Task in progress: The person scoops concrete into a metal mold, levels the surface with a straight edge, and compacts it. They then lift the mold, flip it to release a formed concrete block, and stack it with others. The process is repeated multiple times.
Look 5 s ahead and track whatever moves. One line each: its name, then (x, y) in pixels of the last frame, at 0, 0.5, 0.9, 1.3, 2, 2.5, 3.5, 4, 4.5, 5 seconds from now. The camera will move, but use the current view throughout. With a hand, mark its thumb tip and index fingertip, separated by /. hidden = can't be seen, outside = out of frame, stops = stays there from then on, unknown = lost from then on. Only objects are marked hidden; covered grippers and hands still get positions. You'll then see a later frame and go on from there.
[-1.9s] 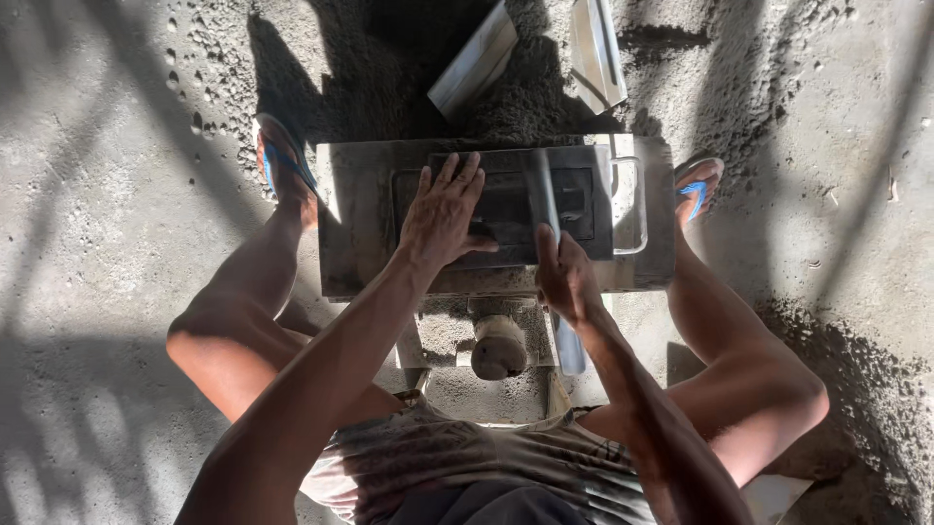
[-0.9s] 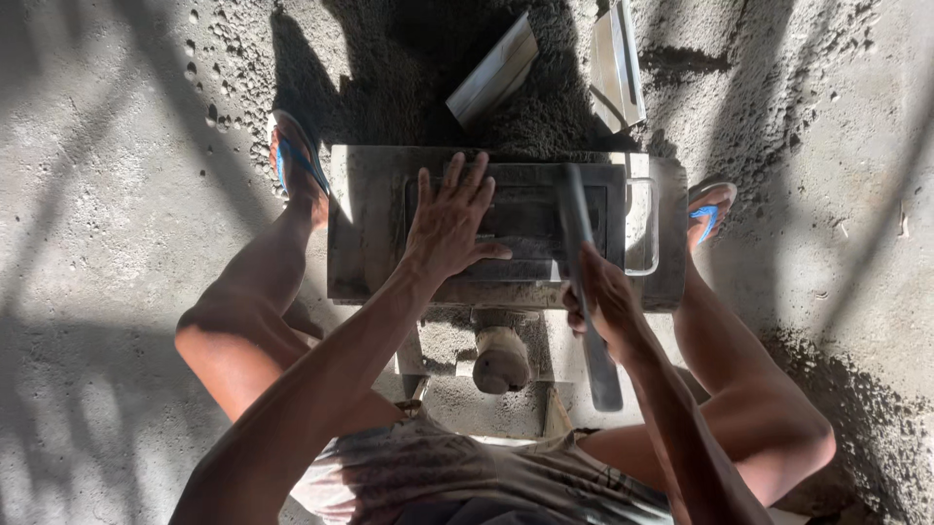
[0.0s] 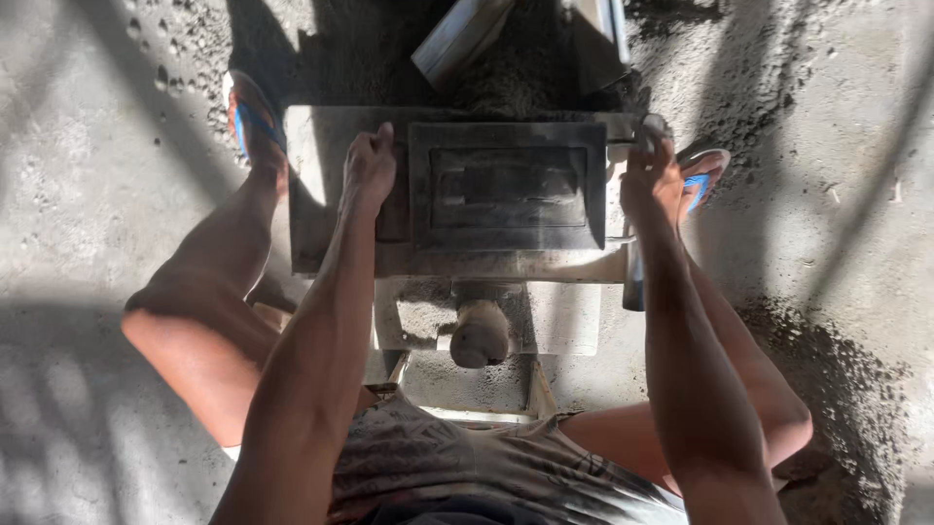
metal mold with two handles: (506, 190) (496, 201) (497, 250) (509, 378) (496, 315) (478, 319) stops
dark mold lid with grip: (508, 187) (493, 201) (492, 258) (504, 386) (494, 377) (498, 366) (323, 182) (327, 206) (327, 206) hidden
left hand: (382, 136)/(386, 160) (370, 148)/(377, 169) (446, 148)/(432, 116) (396, 321)/(392, 341) (407, 316)/(404, 331) (535, 431)/(523, 370) (354, 203)/(308, 187) (385, 298)/(417, 317) (410, 305)/(435, 317) unknown
right hand: (638, 163)/(642, 153) (612, 136)/(606, 140) (617, 300)/(606, 294) (641, 348)/(620, 367) (597, 326)/(595, 321) (576, 431)/(593, 386) (348, 179)/(326, 118) (600, 312)/(593, 304) (567, 333)/(553, 338) unknown

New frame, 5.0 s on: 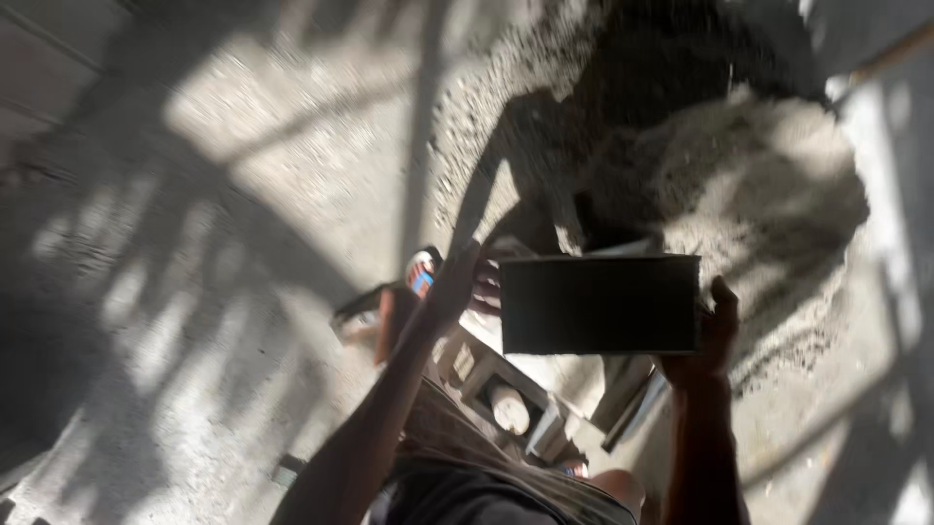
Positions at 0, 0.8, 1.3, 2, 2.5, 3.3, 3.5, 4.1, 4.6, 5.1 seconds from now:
molded concrete block: (600, 303) outside outside outside outside outside outside outside outside outside
left hand: (480, 249)/(514, 260) outside outside outside outside outside outside outside outside outside
right hand: (713, 297)/(668, 282) outside outside outside outside outside outside outside outside outside

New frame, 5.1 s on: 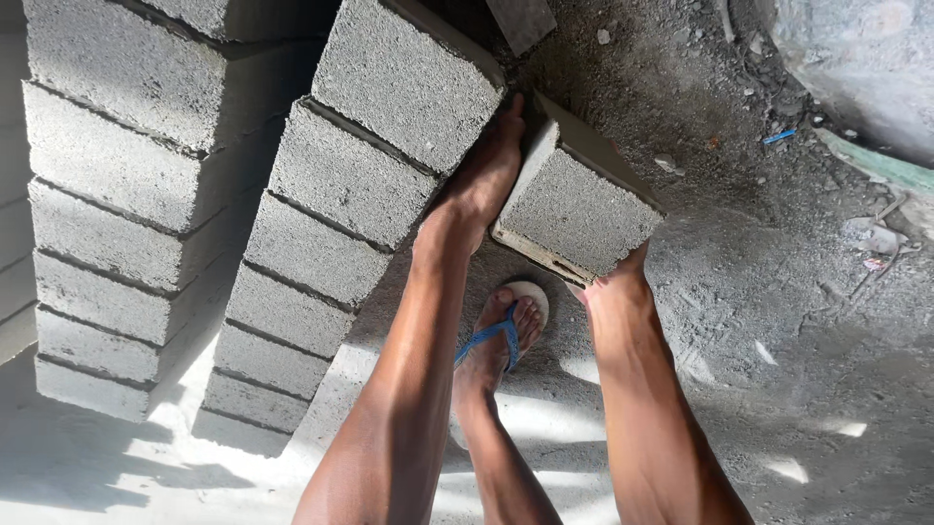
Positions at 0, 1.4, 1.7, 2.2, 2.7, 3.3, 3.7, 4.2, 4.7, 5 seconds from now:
flat black base plate: (540, 255) (502, 294) outside outside outside outside outside outside outside outside
left hand: (517, 117)/(521, 98) (455, 295)/(471, 262) outside unknown
right hand: (626, 173)/(585, 153) (557, 314)/(544, 278) outside outside outside outside outside outside outside outside

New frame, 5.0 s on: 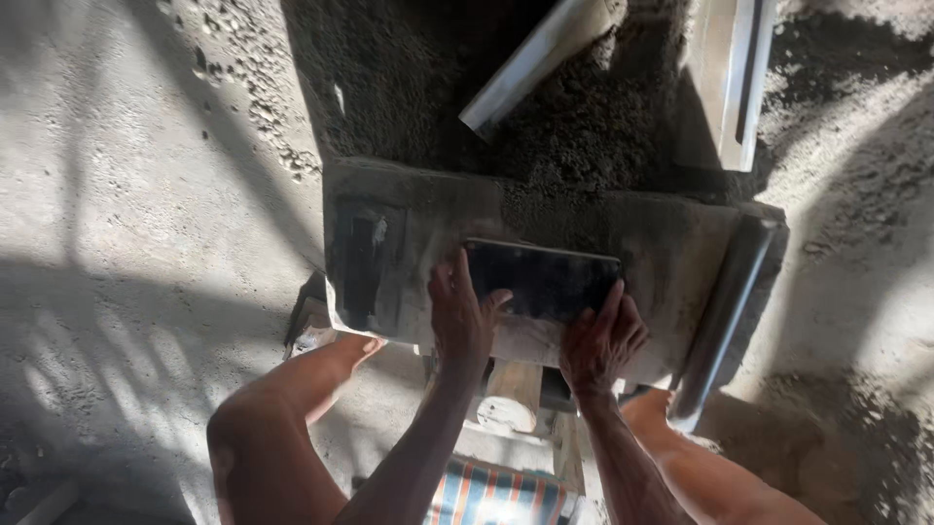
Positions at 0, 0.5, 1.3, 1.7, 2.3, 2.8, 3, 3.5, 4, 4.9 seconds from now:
metal mold with two handles: (522, 388) (522, 388) (524, 368) (514, 407) (548, 284) stops
flat black base plate: (541, 281) (543, 242) (543, 242) (543, 242) hidden hidden hidden hidden hidden hidden
metal scraper blade: (540, 61) (540, 61) (540, 61) (540, 61) (540, 61) (547, 32) (551, 1) outside outside (497, 27)
metal scraper blade: (725, 80) (725, 80) (725, 80) (725, 80) (725, 80) (738, 48) (761, 12) outside outside (695, 40)
left hand: (511, 294)/(456, 252) (473, 333)/(436, 320) (441, 353)/(430, 351) (404, 375)/(409, 383) (402, 245)/(411, 249) (531, 57)/(503, 32) (531, 6)/(512, 8) outside outside (490, 78)/(495, 67)
right hand: (591, 315)/(619, 283) (622, 340)/(632, 323) (607, 387)/(629, 364) (618, 424)/(618, 432) (714, 294)/(687, 291) (748, 67)/(796, 40) (792, 17)/(804, 21) outside outside (679, 67)/(655, 82)

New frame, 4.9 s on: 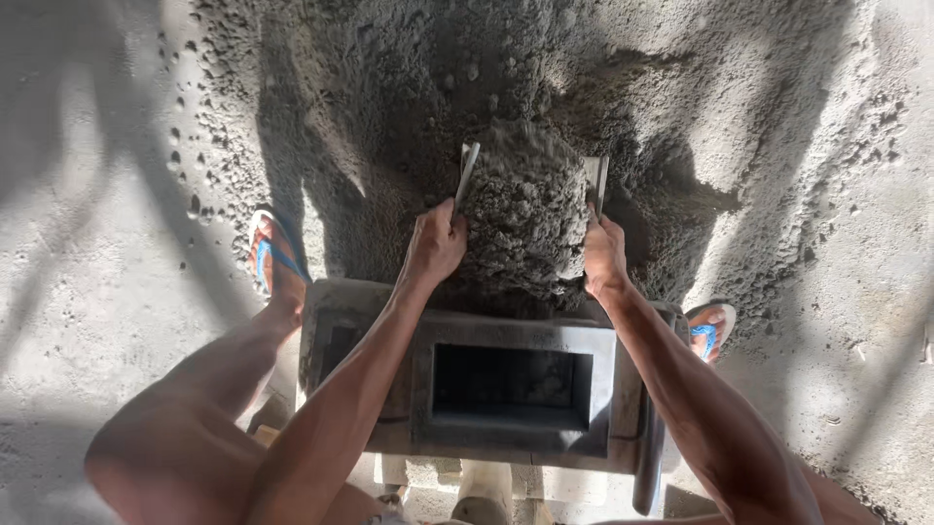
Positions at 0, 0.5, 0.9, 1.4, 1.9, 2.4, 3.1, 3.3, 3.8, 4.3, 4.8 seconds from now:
metal scraper blade: (463, 197) (456, 272) (490, 290) (504, 391) (437, 214) (414, 225) (453, 335) (463, 351) (514, 377) (460, 327) (509, 352)
metal scraper blade: (597, 204) (645, 293) (634, 360) outside (526, 261) (501, 279) (554, 378) (551, 396) (515, 450) (534, 393) outside
left hand: (459, 229)/(461, 221) (448, 319)/(447, 292) (466, 341)/(468, 315) (477, 417)/(487, 394) (439, 231)/(423, 209) (409, 248)/(399, 228) (451, 414)/(438, 377) (467, 430)/(449, 394) (476, 407)/(507, 388) (450, 404)/(442, 363) (464, 409)/(496, 375)
right hand: (590, 221)/(575, 231) (636, 321)/(610, 313) (644, 382)/(623, 391) (614, 523)/(592, 520) (551, 268)/(555, 272) (519, 286)/(532, 292) (604, 435)/(568, 401) (613, 445)/(595, 404) (559, 459)/(550, 454) (581, 442)/(548, 416) outside

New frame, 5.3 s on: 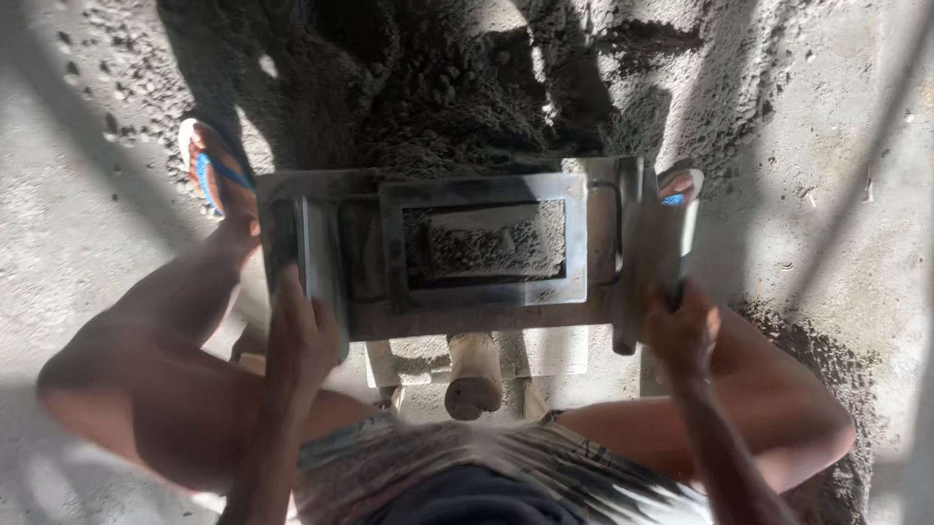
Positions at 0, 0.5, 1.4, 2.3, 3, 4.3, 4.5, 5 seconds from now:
metal pipe: (628, 255) (628, 255) (628, 255) (628, 255) (631, 246) (532, 325) (627, 299) (588, 292)
metal scraper blade: (318, 280) (453, 27) (449, 53) stops
metal scraper blade: (668, 255) (561, 21) hidden (573, 60) stops
wooden tamping block: hidden hidden (215, 418) outside (509, 241) (478, 226) (490, 238) (488, 241)
left hand: (319, 302)/(303, 259) (432, 39)/(434, 11) (231, 370)/(201, 356) outside (582, 278)/(554, 233) (447, 287)/(437, 204) stops
right hand: (660, 286)/(673, 305) (583, 65)/(597, 45) (70, 411)/(78, 392) (261, 239)/(258, 212) (623, 219)/(648, 212) (523, 301)/(515, 324) (578, 307)/(558, 315) (525, 315)/(516, 333)

